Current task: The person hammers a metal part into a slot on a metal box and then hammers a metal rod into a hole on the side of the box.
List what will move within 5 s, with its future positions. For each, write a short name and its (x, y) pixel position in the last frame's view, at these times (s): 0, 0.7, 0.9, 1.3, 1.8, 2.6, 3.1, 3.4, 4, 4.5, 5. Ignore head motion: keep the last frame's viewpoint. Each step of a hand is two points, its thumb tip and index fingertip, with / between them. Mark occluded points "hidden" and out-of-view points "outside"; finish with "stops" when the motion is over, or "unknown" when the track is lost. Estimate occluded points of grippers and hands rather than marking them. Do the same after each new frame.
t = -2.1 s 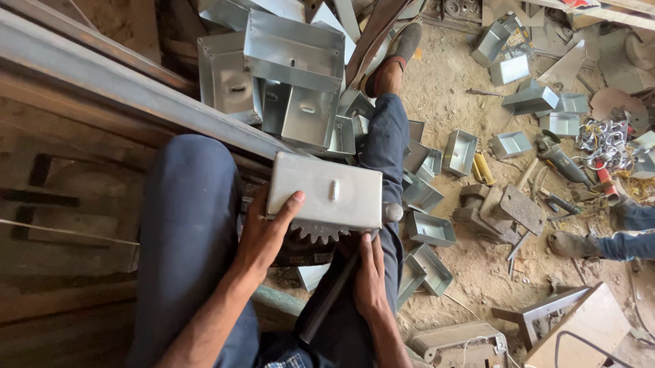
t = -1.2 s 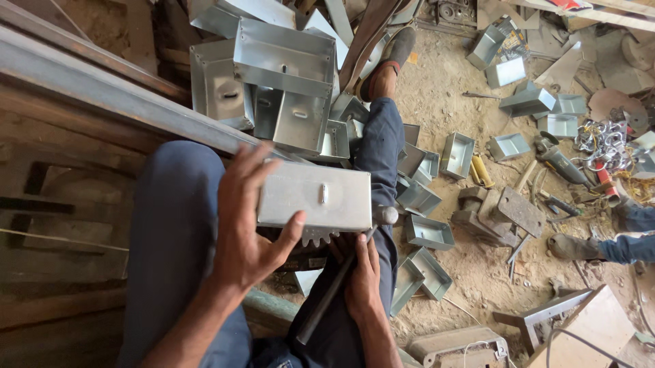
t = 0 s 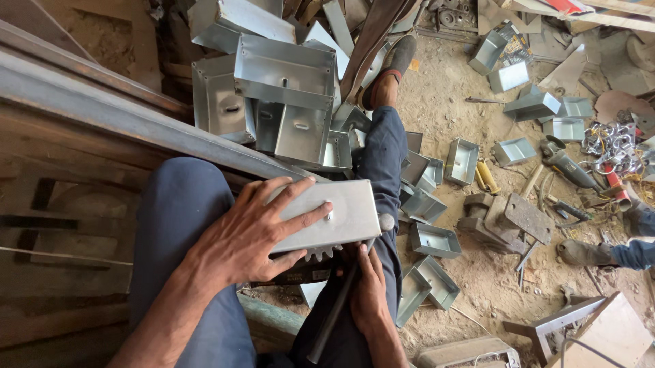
metal-handled hammer: (348, 283) (349, 284) (349, 284) (349, 284) (355, 287) (408, 231) (404, 207) (369, 223) (359, 240) (356, 248) (365, 247)
left hand: (300, 261)/(329, 210) (309, 263)/(325, 208) (309, 262)/(324, 209) (308, 261)/(324, 209) (315, 259)/(319, 201) (312, 256)/(302, 181) (311, 258)/(304, 180) (310, 256)/(300, 180) (312, 256)/(295, 182) (314, 250)/(314, 192) (313, 258)/(316, 197)
right hand: (363, 246)/(353, 231) (364, 247)/(355, 231) (364, 248)/(358, 232) (365, 247)/(357, 232) (372, 250)/(360, 234) (401, 243)/(416, 222) (402, 222)/(413, 199) (364, 233)/(370, 210) (350, 260)/(364, 237) (344, 261)/(362, 245) (357, 264)/(374, 238)

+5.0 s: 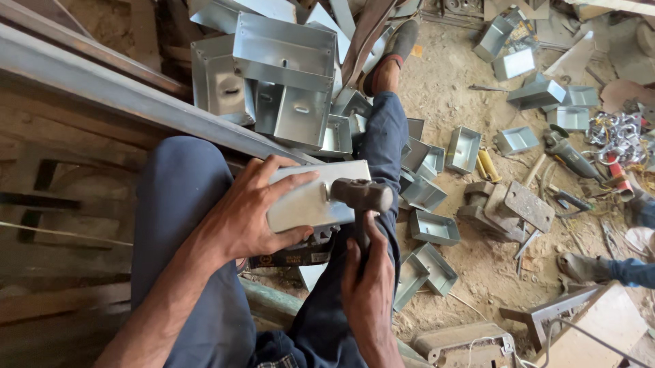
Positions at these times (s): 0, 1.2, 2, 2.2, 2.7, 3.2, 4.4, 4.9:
metal-handled hammer: (362, 225) (391, 193) (362, 230) (358, 228) (358, 234) (358, 233) (356, 228) (357, 227)
left hand: (311, 236)/(314, 175) (310, 238)/(290, 146) (308, 232)/(321, 183) (306, 228)/(321, 183) (312, 230)/(318, 173) (310, 233)/(318, 178) (313, 227)/(299, 159) (309, 226)/(301, 161)
right hand: (355, 242)/(372, 216) (392, 213)/(397, 183) (356, 242)/(373, 220) (353, 244)/(367, 226) (351, 246)/(365, 229) (350, 246)/(365, 229) (351, 241)/(365, 216) (351, 242)/(366, 219)

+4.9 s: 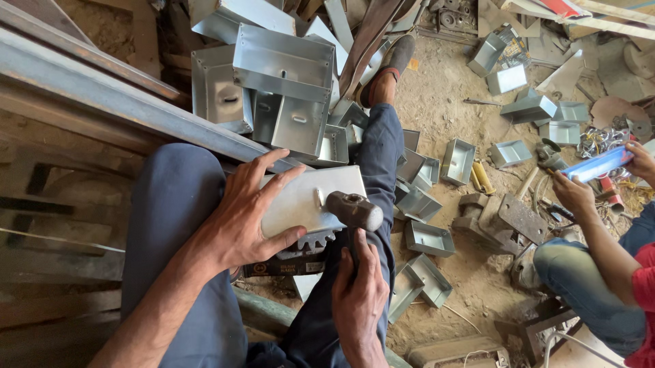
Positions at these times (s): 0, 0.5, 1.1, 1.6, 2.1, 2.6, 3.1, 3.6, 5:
metal-handled hammer: (354, 237) (354, 238) (353, 238) (354, 237) (353, 236) (392, 231) (355, 204) (376, 192) (388, 260)
left hand: (307, 236)/(299, 170) (306, 244)/(301, 177) (307, 246)/(297, 170) (304, 235)/(298, 171) (305, 248)/(297, 172) (288, 243)/(297, 165) (292, 243)/(287, 145) (290, 241)/(285, 149) (297, 189)/(254, 146)
right hand: (349, 252)/(364, 229) (348, 252)/(363, 229) (347, 253)/(362, 227) (347, 252)/(364, 226) (347, 252)/(362, 226) (387, 245)/(398, 217) (350, 221)/(337, 185) (374, 212)/(364, 174) (381, 271)/(405, 246)

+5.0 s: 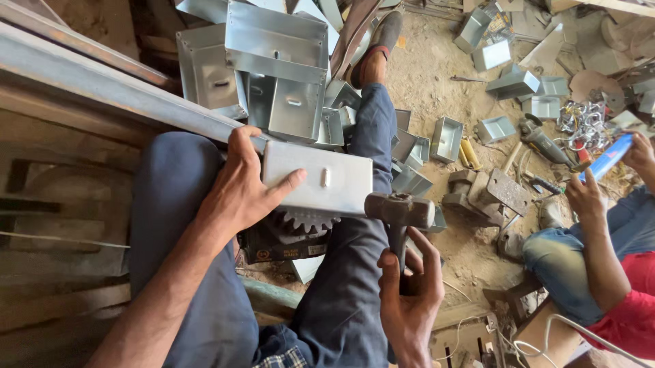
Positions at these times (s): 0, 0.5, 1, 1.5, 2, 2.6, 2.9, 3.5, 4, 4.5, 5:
galvanized metal box: (318, 180) (306, 189) (308, 187) (309, 185) (310, 181) (314, 179) (306, 181) (306, 178) (313, 177) (304, 185) (301, 181)
metal-handled hammer: (397, 244) (388, 246) (370, 218) (383, 189) (388, 200) (391, 202) (351, 203) (366, 205) (367, 194) (376, 196) (367, 226)
left hand: (304, 174)/(257, 129) (286, 155)/(274, 136) (288, 154)/(276, 129) (288, 160)/(278, 135) (289, 156)/(276, 132) (290, 154)/(274, 126) (290, 153)/(274, 127) (286, 154)/(269, 124) (289, 151)/(265, 124) (285, 157)/(268, 129) (273, 141)/(269, 137)
right hand: (391, 255)/(413, 230) (383, 259)/(401, 227) (366, 226)/(354, 192) (384, 191)/(372, 153) (387, 196)/(373, 170) (390, 203)/(376, 173) (357, 210)/(346, 186) (368, 205)/(354, 192) (373, 197)/(361, 168) (370, 200)/(360, 161) (366, 237)/(384, 221)

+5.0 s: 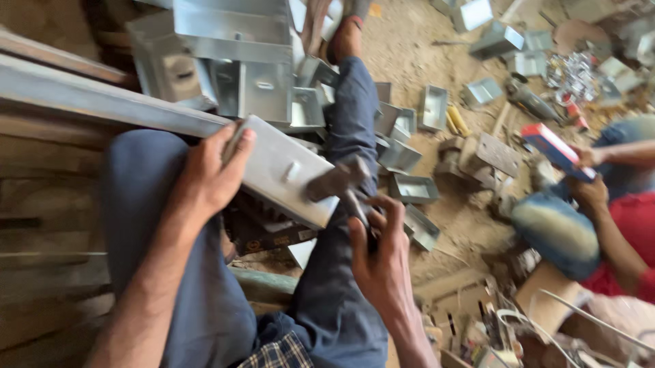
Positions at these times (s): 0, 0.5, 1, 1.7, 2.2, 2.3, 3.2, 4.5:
galvanized metal box: (286, 171) (284, 170) (275, 151) (270, 147) (270, 147) (270, 148) (326, 201) (419, 207)
metal-handled hammer: (354, 209) (364, 228) (359, 229) (323, 246) (322, 248) (323, 247) (336, 275) (328, 239)
left hand: (250, 133)/(247, 129) (238, 127)/(240, 114) (192, 113)/(210, 87) (181, 112)/(199, 84) (183, 113)/(201, 84) (184, 113)/(200, 84) (255, 168)/(269, 123) (310, 231)/(332, 154)
right hand: (356, 220)/(373, 201) (365, 237)/(379, 214) (355, 237)/(370, 216) (316, 232)/(330, 213) (314, 232)/(327, 201) (316, 235)/(329, 202) (421, 222)/(382, 200) (485, 237)/(464, 217)

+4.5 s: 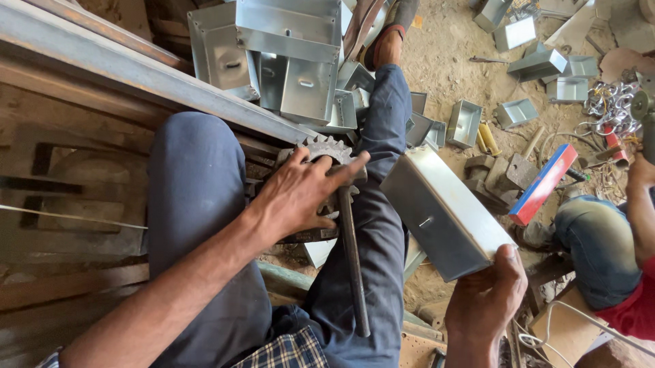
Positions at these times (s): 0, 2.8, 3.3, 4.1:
metal-handled hammer: (349, 235) (348, 234) (339, 212) (343, 224)
galvanized metal box: (289, 25) (289, 25) (282, 6) (276, 50)
left hand: (330, 226)/(362, 151) (339, 219)/(333, 163) (302, 40)/(294, 1) (271, 60)/(273, 43)

